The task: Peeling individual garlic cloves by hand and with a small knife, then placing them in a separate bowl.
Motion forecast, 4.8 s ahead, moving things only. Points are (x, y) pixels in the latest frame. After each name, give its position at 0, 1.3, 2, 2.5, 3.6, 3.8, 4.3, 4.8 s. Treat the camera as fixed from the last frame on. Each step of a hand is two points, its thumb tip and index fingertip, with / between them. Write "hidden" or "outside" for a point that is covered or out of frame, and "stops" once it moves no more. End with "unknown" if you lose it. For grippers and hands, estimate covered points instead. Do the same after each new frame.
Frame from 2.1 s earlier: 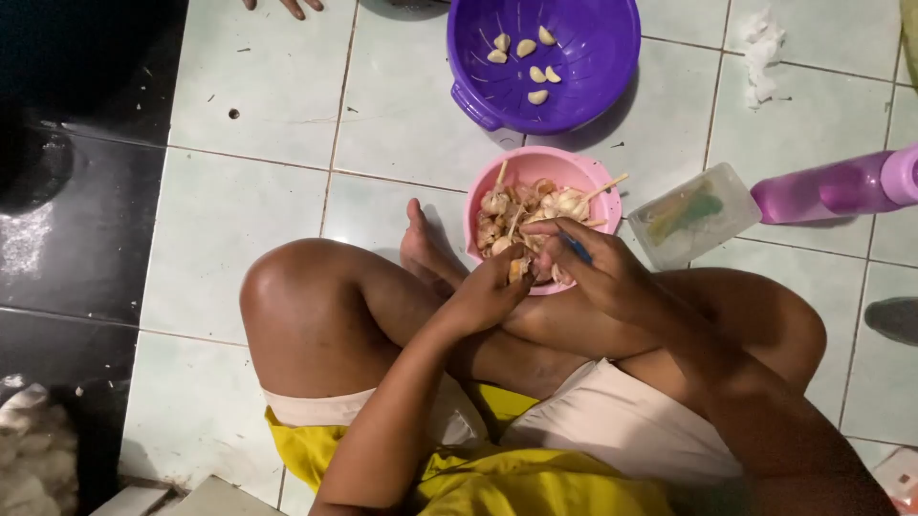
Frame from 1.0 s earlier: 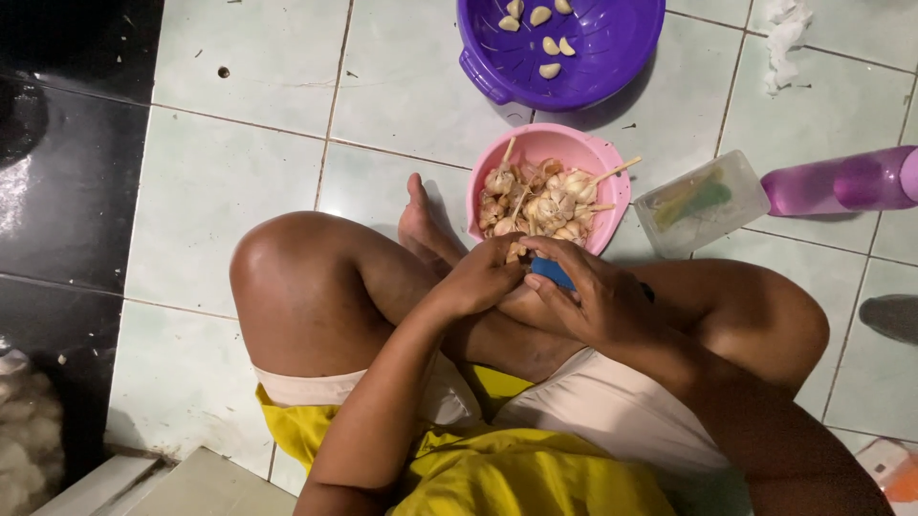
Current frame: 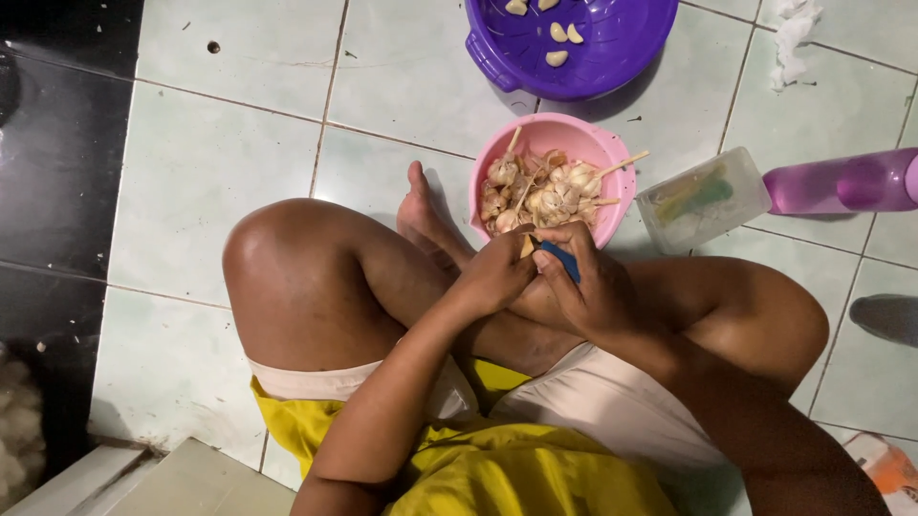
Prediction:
small blue-handled knife: (558, 258) (561, 268) (554, 266) (550, 262) (576, 268) (573, 272) (561, 268) hidden
left hand: (541, 257)/(546, 250) (533, 274)/(544, 269) (536, 261)/(541, 261) (535, 256)/(520, 275) (523, 251)/(533, 232) stops
right hand: (539, 257)/(538, 237) (540, 284)/(537, 250) (533, 273)/(532, 240) (532, 268)/(535, 243) (547, 272)/(531, 234) (548, 277)/(537, 242) (536, 274)/(527, 245) (557, 244)/(540, 235)

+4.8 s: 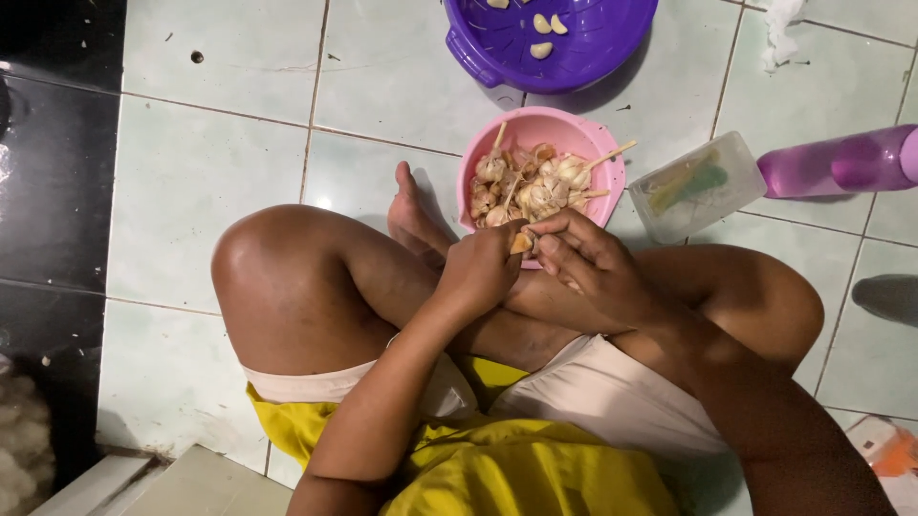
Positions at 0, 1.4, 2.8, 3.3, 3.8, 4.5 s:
small blue-handled knife: hidden (547, 262) (596, 238) (591, 244) (577, 248) (586, 263)
left hand: (515, 254)/(521, 229) (519, 248)/(516, 211) (528, 252)/(546, 237) (524, 254)/(540, 240) (518, 240)/(531, 225) (524, 242)/(541, 229)
right hand: (548, 239)/(531, 230) (520, 239)/(514, 244) (552, 227)/(551, 211) (558, 248)/(547, 241) (537, 242)/(537, 232) (547, 270)/(533, 243)

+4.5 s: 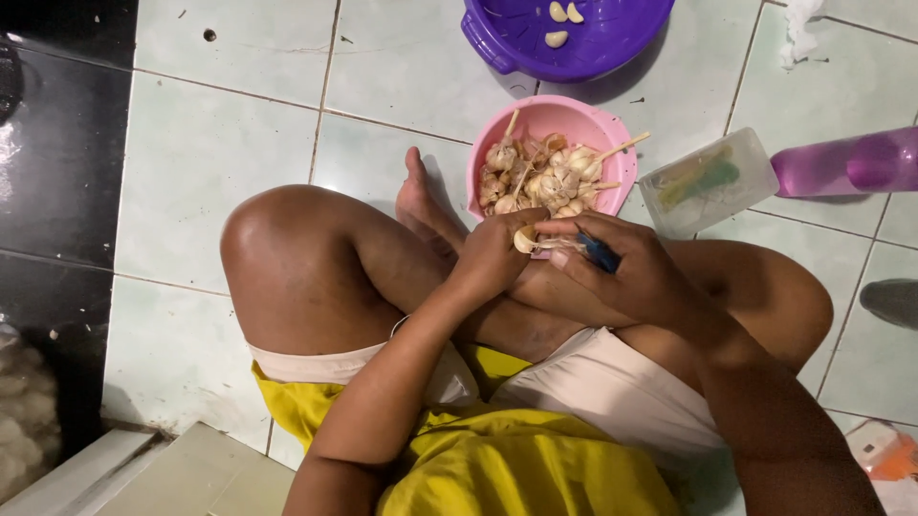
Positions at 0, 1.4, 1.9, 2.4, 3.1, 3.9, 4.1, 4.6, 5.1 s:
small blue-handled knife: (598, 252) (554, 260) (583, 253) (593, 242) (584, 251) (573, 261) (572, 261) (573, 266) (574, 271)
right hand: (558, 258)/(545, 231) (528, 263)/(532, 237) (530, 256)/(536, 231) (551, 235)/(543, 226) (633, 249)/(575, 198) (546, 265)/(547, 230) (541, 259)/(542, 233) (557, 241)/(545, 231) (543, 270)/(538, 231)

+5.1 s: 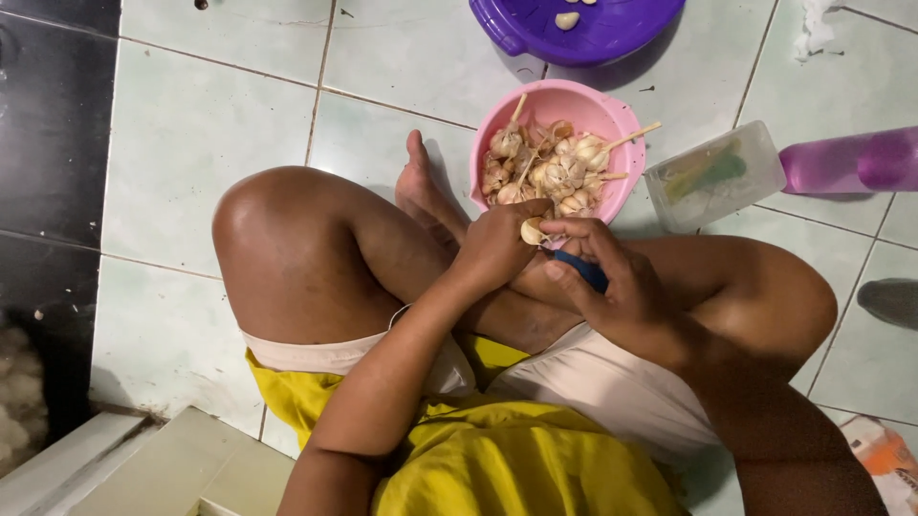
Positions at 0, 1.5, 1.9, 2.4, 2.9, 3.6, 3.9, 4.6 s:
small blue-handled knife: (581, 268) (564, 260) (572, 254) (581, 255) (607, 241) (611, 229) (573, 240) (609, 224)
single garlic clove: (532, 232) (531, 233) (533, 232) (536, 236) (540, 230) (538, 214) (531, 206) (537, 214)
left hand: (539, 225)/(554, 210) (529, 245)/(548, 239) (541, 240)/(547, 244) (538, 243)/(541, 247) (541, 232)/(553, 218) (527, 217)/(538, 198) (522, 217)/(532, 192) (535, 213)/(546, 202)
right hand: (550, 266)/(546, 225) (536, 269)/(539, 237) (541, 256)/(546, 232) (554, 250)/(544, 230) (561, 244)/(558, 230) (561, 231)/(562, 220) (548, 223)/(553, 220) (565, 217)/(558, 207)

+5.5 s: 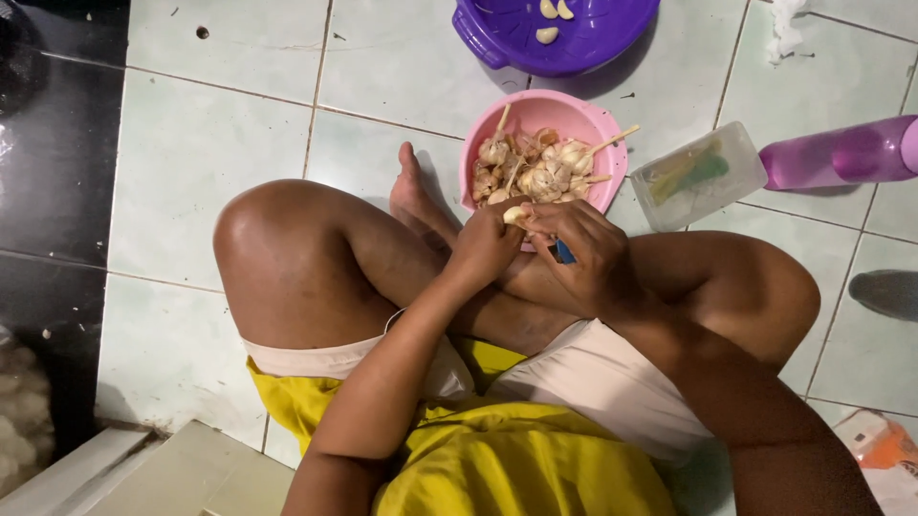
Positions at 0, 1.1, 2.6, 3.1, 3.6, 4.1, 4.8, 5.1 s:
small blue-handled knife: (561, 251) (572, 231) (580, 165) (586, 149) (589, 196) (576, 194) (555, 209) (541, 215)
partial garlic bulb: hidden (561, 222) (561, 222) (561, 222) (561, 222) (553, 206) (507, 202) (498, 203)
left hand: (524, 223)/(537, 210) (521, 232)/(533, 227) (503, 249)/(499, 239) (501, 251)/(499, 231) (497, 247)/(499, 232) (498, 245)/(496, 227) (507, 227)/(498, 197) (501, 225)/(485, 181)
right hand: (528, 227)/(526, 226) (522, 231)/(522, 208) (566, 184)/(565, 170) (570, 165)/(562, 140) (586, 211)/(581, 207) (551, 223)/(555, 197) (523, 219)/(512, 190) (507, 223)/(506, 191)

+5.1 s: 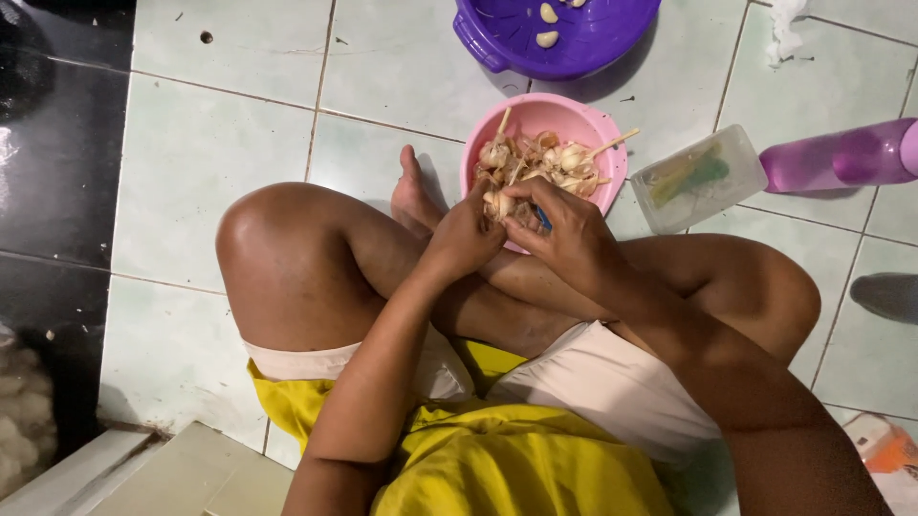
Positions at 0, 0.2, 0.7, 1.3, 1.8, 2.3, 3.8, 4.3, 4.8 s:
small blue-handled knife: (541, 216) (547, 224) (529, 229) (526, 239) (563, 216) (567, 217) (581, 190) (574, 201) (556, 209)
partial garlic bulb: (499, 205) (503, 215) (503, 221) (500, 225) (514, 218) (518, 221) (517, 203) (523, 195) (517, 211)
left hand: (502, 228)/(486, 184) (507, 237)/(496, 190) (503, 234)/(494, 194) (502, 236)/(495, 214) (517, 237)/(516, 208) (520, 238)/(526, 214) (510, 206)/(515, 195) (515, 205)/(522, 192) (517, 226)/(517, 213)
right hand: (507, 224)/(507, 193) (507, 239)/(509, 203) (498, 237)/(502, 210) (511, 231)/(498, 219) (520, 225)/(518, 202) (535, 222)/(518, 208) (546, 204)/(547, 181) (542, 209)/(551, 198) (526, 223)/(537, 207)

